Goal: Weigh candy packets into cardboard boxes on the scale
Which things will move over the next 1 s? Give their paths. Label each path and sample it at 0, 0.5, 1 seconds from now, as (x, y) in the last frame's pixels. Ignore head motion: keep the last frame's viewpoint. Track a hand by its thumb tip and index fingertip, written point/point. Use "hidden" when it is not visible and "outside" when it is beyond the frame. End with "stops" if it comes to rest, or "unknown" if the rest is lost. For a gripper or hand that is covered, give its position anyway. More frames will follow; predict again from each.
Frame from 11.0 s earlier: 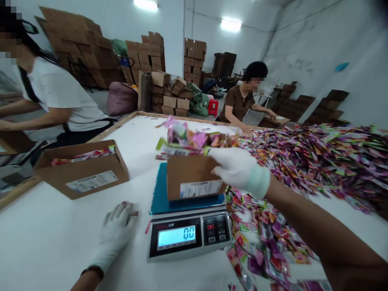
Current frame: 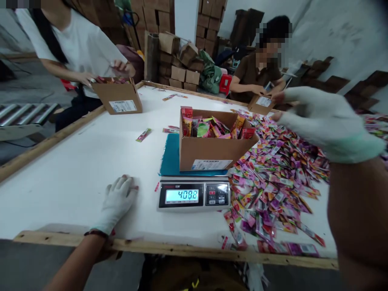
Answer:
green candy packet: (203, 129) (226, 115) hidden
right hand: (269, 118)/(270, 101) (238, 97)/(238, 95) (278, 108)/(280, 94)

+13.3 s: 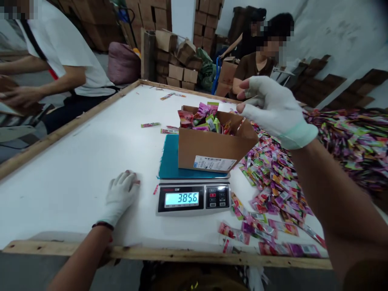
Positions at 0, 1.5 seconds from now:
right hand: (235, 110)/(236, 89) (261, 142)/(258, 131)

